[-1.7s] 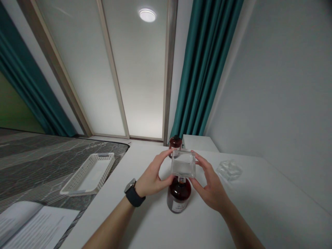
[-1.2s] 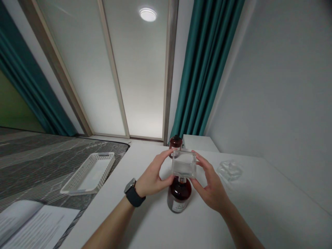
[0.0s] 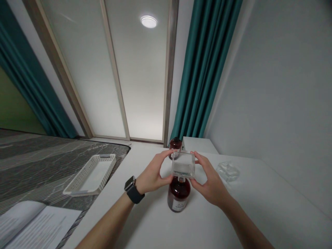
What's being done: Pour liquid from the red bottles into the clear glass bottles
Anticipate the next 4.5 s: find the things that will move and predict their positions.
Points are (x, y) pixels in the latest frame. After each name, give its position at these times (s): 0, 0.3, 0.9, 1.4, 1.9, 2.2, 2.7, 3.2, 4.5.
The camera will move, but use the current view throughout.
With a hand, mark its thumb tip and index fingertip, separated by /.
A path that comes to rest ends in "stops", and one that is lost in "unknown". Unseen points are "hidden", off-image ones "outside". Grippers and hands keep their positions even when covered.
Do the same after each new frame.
left hand: (172, 175)/(176, 151) (171, 175)/(175, 151) (171, 174)/(176, 151) (172, 174)/(177, 152) (173, 174)/(177, 153) (172, 174)/(176, 154) (172, 174)/(178, 155) (173, 174)/(179, 157) (172, 172)/(180, 160)
right hand: (192, 175)/(193, 152) (193, 175)/(191, 153) (193, 175)/(191, 154) (193, 175)/(193, 155) (193, 175)/(193, 156) (193, 175)/(193, 157) (193, 175)/(194, 159) (193, 175)/(194, 161) (192, 176)/(197, 167)

